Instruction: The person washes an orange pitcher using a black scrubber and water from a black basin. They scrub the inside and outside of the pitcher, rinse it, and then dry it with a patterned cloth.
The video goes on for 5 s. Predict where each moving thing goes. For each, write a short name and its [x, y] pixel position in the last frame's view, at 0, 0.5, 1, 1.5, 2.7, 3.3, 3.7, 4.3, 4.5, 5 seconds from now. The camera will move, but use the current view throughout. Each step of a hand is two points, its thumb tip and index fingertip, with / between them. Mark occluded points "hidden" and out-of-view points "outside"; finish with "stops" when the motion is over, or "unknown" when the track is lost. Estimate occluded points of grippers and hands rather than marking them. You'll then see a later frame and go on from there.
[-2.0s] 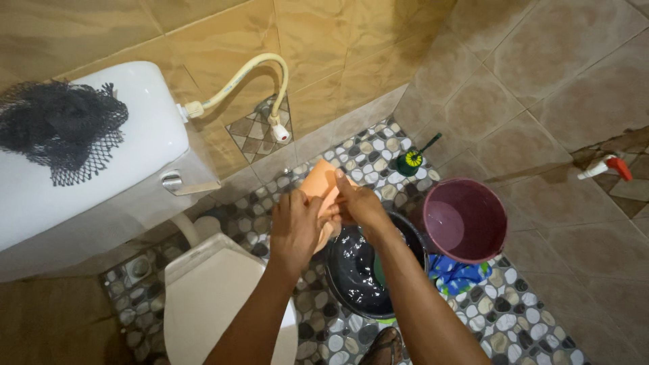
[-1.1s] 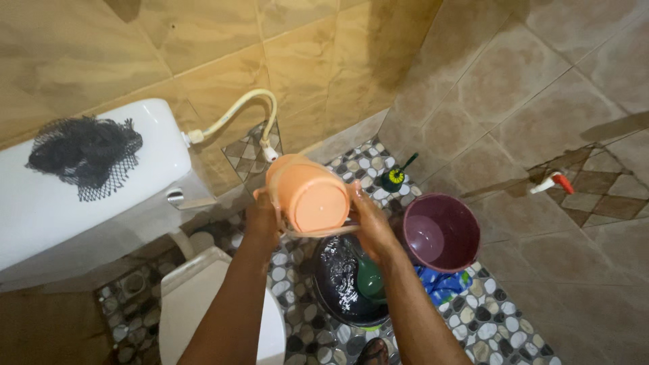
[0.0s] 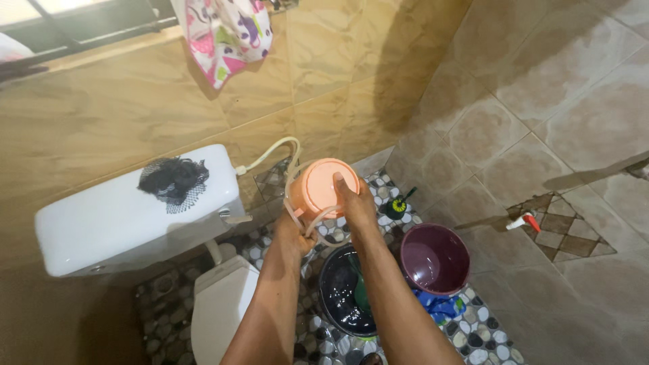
orange pitcher with attached tube: [324, 190] [321, 183] [314, 178] [325, 186] [283, 166] [284, 149] [275, 148] [220, 186] [192, 201] [179, 229]
pink and white patterned cloth: [225, 34] [225, 34] [225, 34] [225, 34] [225, 34] [225, 34] [225, 34] [225, 34] outside [173, 17]
left hand: [295, 202]/[304, 205] [294, 201]/[312, 206] [277, 196]/[300, 195] [291, 179]/[310, 174] [269, 168]/[267, 177] [242, 154]/[252, 166] [235, 151]/[245, 167] [174, 196]/[185, 194] [149, 212]/[160, 204] [128, 249]/[152, 233]
right hand: [338, 174]/[334, 175] [330, 168]/[333, 169] [324, 165]/[327, 164] [337, 177]/[342, 171] [332, 174]/[320, 173] [339, 160]/[326, 154] [334, 162]/[319, 158] [278, 146]/[273, 142] [212, 24]/outside [214, 103]/[222, 87]

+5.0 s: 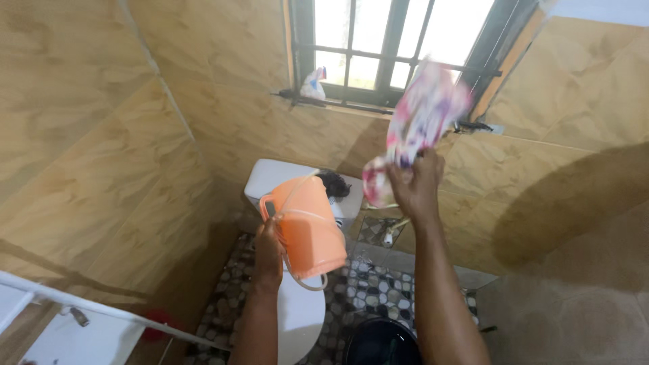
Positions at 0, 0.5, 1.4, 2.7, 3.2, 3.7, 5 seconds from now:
orange pitcher with attached tube: [307, 225] [293, 261] [272, 328] [270, 348] [281, 351] [290, 332] [277, 287]
pink and white patterned cloth: [418, 124] [310, 323] outside outside outside [302, 361] [347, 363]
left hand: [276, 216]/[292, 217] [276, 250]/[278, 243] [262, 296]/[260, 317] [256, 290]/[254, 317] [270, 316]/[280, 308] [220, 295]/[241, 326] [199, 319]/[223, 285]
right hand: [389, 166]/[400, 159] [321, 265]/[325, 250] [304, 309]/[307, 295] [261, 348]/[264, 313] [294, 282]/[298, 278] [322, 271]/[326, 267] [332, 330]/[336, 314]

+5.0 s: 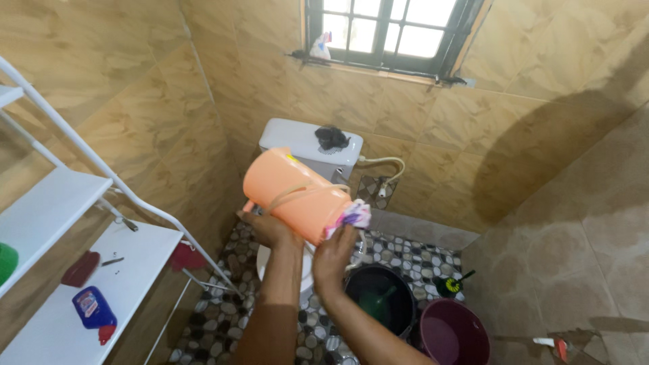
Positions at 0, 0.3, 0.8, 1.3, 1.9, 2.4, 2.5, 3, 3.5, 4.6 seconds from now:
orange pitcher with attached tube: [296, 197] [301, 193] [294, 190] [281, 202] [291, 212] [301, 212] [304, 215] [297, 225] [304, 224] [309, 237]
pink and white patterned cloth: [351, 217] [353, 215] [315, 272] [332, 252] [313, 242] [320, 237] [323, 247] [324, 234] [349, 232] [350, 200]
left hand: [238, 213]/[254, 194] [241, 203]/[258, 185] [232, 199]/[254, 182] [219, 215]/[242, 195] [251, 200]/[279, 227] [283, 194]/[299, 203] [286, 196]/[295, 197] [298, 193]/[308, 211] [274, 199]/[264, 197] [293, 209]/[303, 210]
right hand: [338, 227]/[341, 219] [350, 216]/[357, 208] [318, 224]/[307, 229] [339, 232]/[327, 243] [316, 221]/[327, 221] [292, 265]/[298, 235] [292, 269]/[296, 242] [309, 232]/[324, 214] [340, 214]/[342, 205] [310, 213]/[307, 193]

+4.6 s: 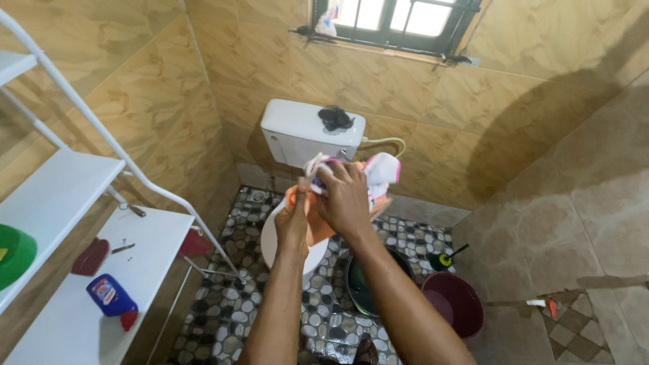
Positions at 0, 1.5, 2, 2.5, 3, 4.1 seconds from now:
orange pitcher with attached tube: [316, 215] [328, 187] [321, 172] [328, 170] [336, 187] [311, 192]
pink and white patterned cloth: [359, 175] [365, 161] [337, 176] [326, 206] [373, 181] [349, 188]
left hand: [300, 188]/[308, 189] [324, 193]/[326, 175] [294, 188]/[300, 175] [300, 190]/[303, 179] [300, 196]/[314, 192] [272, 194]/[280, 194]
right hand: [320, 190]/[317, 170] [364, 160]/[364, 158] [324, 198]/[327, 183] [339, 199]/[326, 194] [367, 156]/[350, 154] [354, 172]/[350, 173]

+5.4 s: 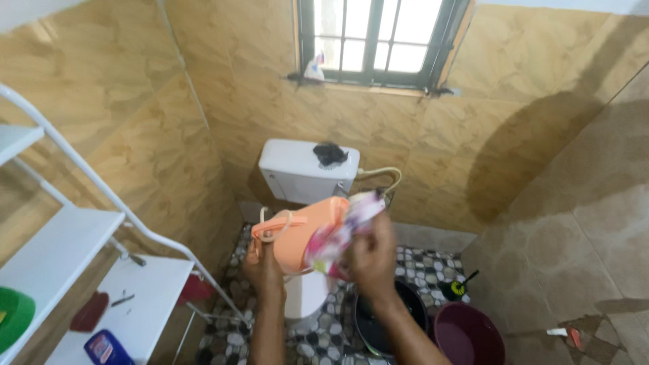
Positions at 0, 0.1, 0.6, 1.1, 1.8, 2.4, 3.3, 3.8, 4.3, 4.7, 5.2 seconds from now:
orange pitcher with attached tube: [302, 233] [301, 237] [310, 250] [312, 273] [314, 251] [309, 217] [300, 222] [305, 233] [309, 230] [306, 231] [303, 230]
pink and white patterned cloth: [343, 231] [331, 219] [352, 247] [340, 281] [351, 245] [332, 231] [323, 252] [353, 252] [368, 254] [355, 251] [354, 252]
left hand: [267, 233]/[269, 229] [272, 232]/[277, 230] [270, 230]/[273, 225] [295, 239]/[295, 232] [280, 225]/[282, 229] [269, 222]/[277, 221] [285, 236]/[300, 227] [290, 242]/[306, 238] [288, 237]/[305, 233] [283, 239]/[296, 234] [268, 234]/[282, 229]
right hand: [353, 228]/[349, 210] [329, 240]/[327, 222] [337, 211]/[333, 221] [320, 244]/[314, 230] [349, 220]/[351, 218] [306, 270]/[296, 252] [335, 228]/[328, 227] [362, 227]/[354, 229] [363, 230]/[365, 227] [339, 229]/[340, 219] [342, 231]/[342, 227]

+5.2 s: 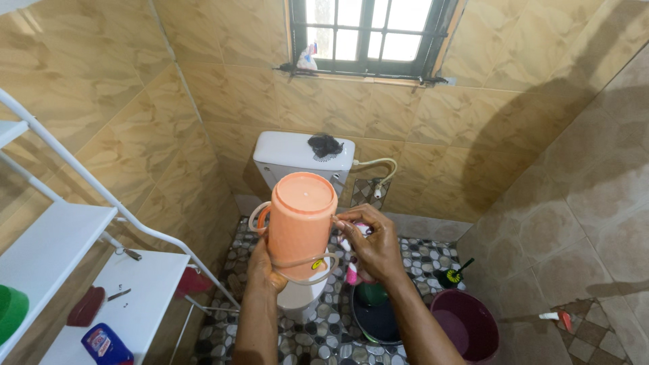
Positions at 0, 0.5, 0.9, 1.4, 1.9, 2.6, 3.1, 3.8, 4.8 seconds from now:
orange pitcher with attached tube: [301, 225] [303, 225] [311, 232] [323, 251] [331, 260] [313, 240] [308, 222] [314, 213] [264, 200]
pink and white patterned cloth: [353, 246] [359, 247] [355, 227] [379, 251] [389, 280] [347, 230] [314, 262] [320, 250] [328, 266]
left hand: [267, 229]/[281, 224] [268, 230]/[282, 226] [273, 226]/[288, 225] [287, 222]/[293, 221] [303, 222]/[306, 213] [297, 219]/[278, 212] [271, 212]/[266, 213] [267, 216]/[275, 217] [257, 221]/[273, 207]
right hand: [340, 225]/[340, 221] [343, 222]/[343, 220] [361, 179]/[351, 175] [358, 217]/[337, 205] [350, 227]/[339, 221] [341, 227]/[344, 218] [301, 284]/[292, 252] [299, 261]/[286, 231] [345, 239]/[340, 236]

